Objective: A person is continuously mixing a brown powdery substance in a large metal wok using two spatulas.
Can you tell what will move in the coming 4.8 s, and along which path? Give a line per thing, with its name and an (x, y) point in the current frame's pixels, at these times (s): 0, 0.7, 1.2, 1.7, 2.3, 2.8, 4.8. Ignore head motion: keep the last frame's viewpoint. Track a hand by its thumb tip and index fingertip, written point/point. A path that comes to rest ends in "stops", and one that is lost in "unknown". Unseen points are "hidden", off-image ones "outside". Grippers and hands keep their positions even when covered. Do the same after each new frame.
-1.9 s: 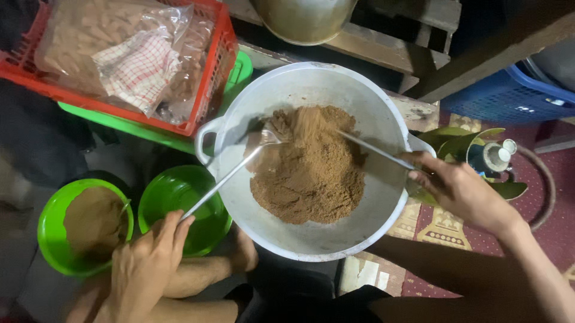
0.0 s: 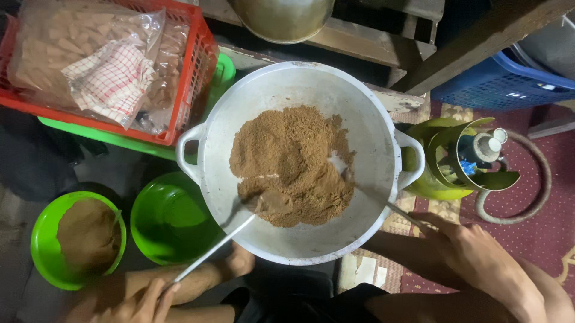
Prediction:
slotted metal spatula: (225, 240) (229, 222) (234, 230) (221, 203) (204, 191) (213, 180) (203, 178)
solid metal spatula: (388, 205) (379, 181) (346, 220) (370, 178) (377, 190) (327, 214) (372, 190)
left hand: (177, 286)/(161, 286) (187, 269)/(174, 273) (193, 273)/(181, 263) (183, 254)/(163, 256) (161, 238)/(144, 239) (168, 226)/(155, 222) (163, 225)/(149, 223)
right hand: (489, 262)/(475, 247) (435, 240)/(429, 216) (389, 246)/(377, 237) (457, 224)/(430, 208) (425, 177)/(417, 184) (363, 230)/(351, 230) (431, 159)/(429, 160)

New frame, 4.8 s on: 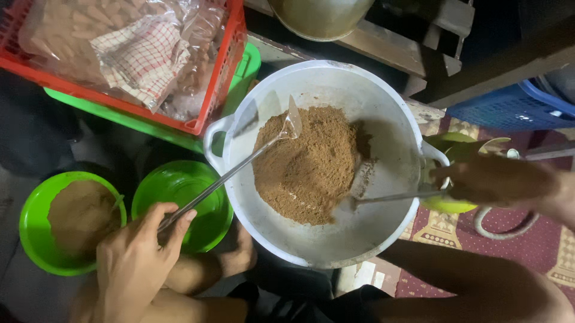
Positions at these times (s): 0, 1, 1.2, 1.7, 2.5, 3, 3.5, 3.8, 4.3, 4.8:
slotted metal spatula: (234, 170) (235, 170) (238, 169) (237, 175) (236, 173) (235, 171) (233, 168) (237, 166) (244, 165) (239, 120)
solid metal spatula: (395, 197) (363, 207) (385, 178) (411, 123) (425, 124) (384, 211) (342, 206) (370, 187) (407, 170) (420, 178)
left hand: (190, 217)/(175, 214) (196, 212)/(179, 209) (197, 213)/(181, 208) (195, 217)/(178, 215) (194, 218)/(177, 216) (193, 217)/(177, 215) (189, 216)/(173, 214) (185, 219)/(173, 216) (192, 211)/(183, 232) (188, 164)/(166, 176)
right hand: (461, 173)/(457, 174) (411, 242)/(393, 235) (463, 220)/(459, 206) (480, 146)/(456, 121) (502, 171)/(483, 146) (434, 216)/(417, 215) (382, 231)/(370, 229) (419, 231)/(409, 213) (455, 223)/(455, 206) (465, 239)/(470, 221)

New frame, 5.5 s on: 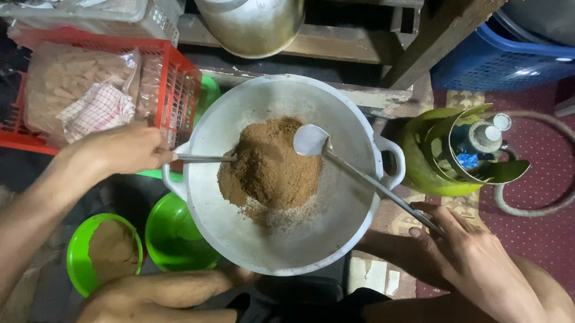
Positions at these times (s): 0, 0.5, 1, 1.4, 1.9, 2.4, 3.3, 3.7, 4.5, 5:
slotted metal spatula: (205, 159) (218, 175) (211, 182) (216, 179) (200, 170) (187, 175) (156, 193) (183, 197) (183, 206) (186, 224)
solid metal spatula: (370, 180) (370, 174) (367, 171) (375, 160) (373, 178) (370, 203) (361, 174) (326, 184) (351, 177) (333, 129)
left hand: (169, 158)/(160, 163) (186, 183)/(171, 199) (173, 196)/(156, 213) (177, 208)/(165, 211) (155, 209)/(146, 208) (149, 210)/(137, 211) (119, 226)/(99, 238) (153, 211)/(133, 221) (138, 248)/(123, 253) (149, 240)/(121, 251)
right hand: (420, 239)/(423, 211) (415, 229)/(421, 206) (420, 225)/(418, 199) (433, 220)/(429, 200) (436, 246)/(432, 221) (427, 252)/(411, 218) (423, 203)/(406, 182) (363, 193)/(364, 196) (445, 209)/(407, 189) (393, 134)/(398, 148)

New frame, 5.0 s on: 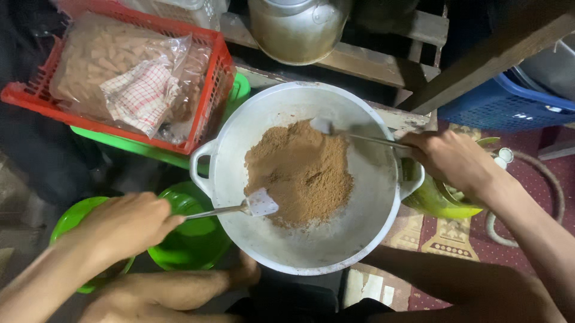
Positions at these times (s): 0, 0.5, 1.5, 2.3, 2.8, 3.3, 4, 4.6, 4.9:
slotted metal spatula: (218, 212) (245, 200) (211, 151) (234, 170) (200, 199) (222, 209) (248, 197) (217, 185) (208, 168)
solid metal spatula: (368, 139) (365, 159) (406, 178) (374, 182) (380, 166) (375, 150) (367, 157) (388, 163) (395, 162)
left hand: (182, 222)/(151, 230) (210, 209)/(194, 228) (179, 155)/(151, 161) (199, 180)/(189, 188) (154, 232)/(132, 236) (184, 219)/(153, 225) (212, 215)/(190, 225) (176, 211)/(154, 220) (155, 196)/(161, 190)
right hand: (428, 150)/(429, 164) (399, 164)/(394, 165) (459, 181)/(444, 184) (419, 197)/(408, 188) (462, 201)/(428, 171) (424, 162)/(417, 161) (418, 184)/(405, 165) (484, 191)/(478, 191) (479, 211)/(441, 178)

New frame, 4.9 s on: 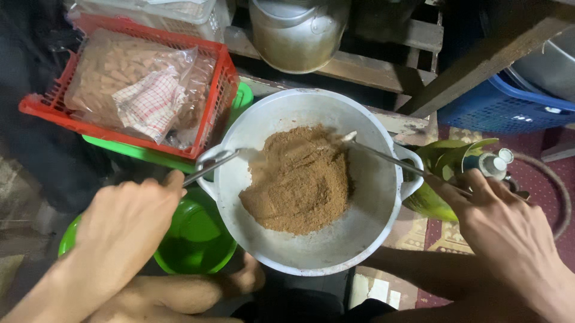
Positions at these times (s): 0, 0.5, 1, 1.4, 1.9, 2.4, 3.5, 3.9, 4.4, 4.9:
slotted metal spatula: (211, 168) (210, 134) (211, 151) (208, 162) (193, 177) (181, 188) (178, 191) (182, 187) (186, 191) (186, 196)
solid metal spatula: (391, 160) (303, 167) (265, 160) (281, 182) (290, 164) (277, 186) (318, 209) (317, 202) (318, 204) (297, 218)
left hand: (160, 195)/(166, 189) (167, 174)/(154, 167) (166, 194)/(157, 190) (164, 206)/(155, 201) (141, 230)/(130, 224) (131, 251)/(119, 246) (126, 261)/(120, 258) (128, 256)/(124, 254) (137, 256)/(133, 254) (138, 259)/(134, 256)
right hand: (474, 205)/(436, 174) (348, 164)/(349, 157) (298, 130)/(288, 135) (335, 171)/(309, 169) (364, 148)/(337, 145) (313, 182)/(303, 174) (385, 215)/(348, 203) (388, 217)/(357, 203) (375, 214)/(346, 199) (352, 233)/(338, 220)

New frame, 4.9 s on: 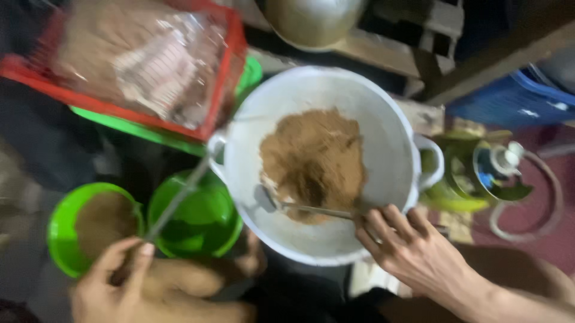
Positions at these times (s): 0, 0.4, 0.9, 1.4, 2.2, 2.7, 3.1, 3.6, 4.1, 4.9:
slotted metal spatula: (193, 181) (194, 176) (204, 184) (191, 172) (192, 174) (196, 173) (203, 174) (206, 177) (208, 177) (217, 177)
solid metal spatula: (319, 211) (323, 193) (315, 163) (312, 163) (318, 146) (310, 168) (328, 185) (324, 200) (330, 225) (347, 226)
left hand: (143, 248)/(138, 243) (145, 245)/(140, 241) (159, 244)/(153, 238) (140, 243)/(130, 243) (136, 252)/(129, 251) (142, 247)/(132, 243) (154, 242)/(145, 240) (157, 244)/(149, 241) (159, 244)/(151, 239) (168, 239)/(160, 236)
right hand: (377, 229)/(364, 216) (384, 206)/(367, 194) (369, 169)/(341, 155) (366, 172)/(338, 154) (362, 146)/(346, 134) (360, 175)/(338, 158) (383, 200)/(359, 181) (376, 217)/(357, 199) (384, 249)/(365, 227) (407, 253)/(385, 231)

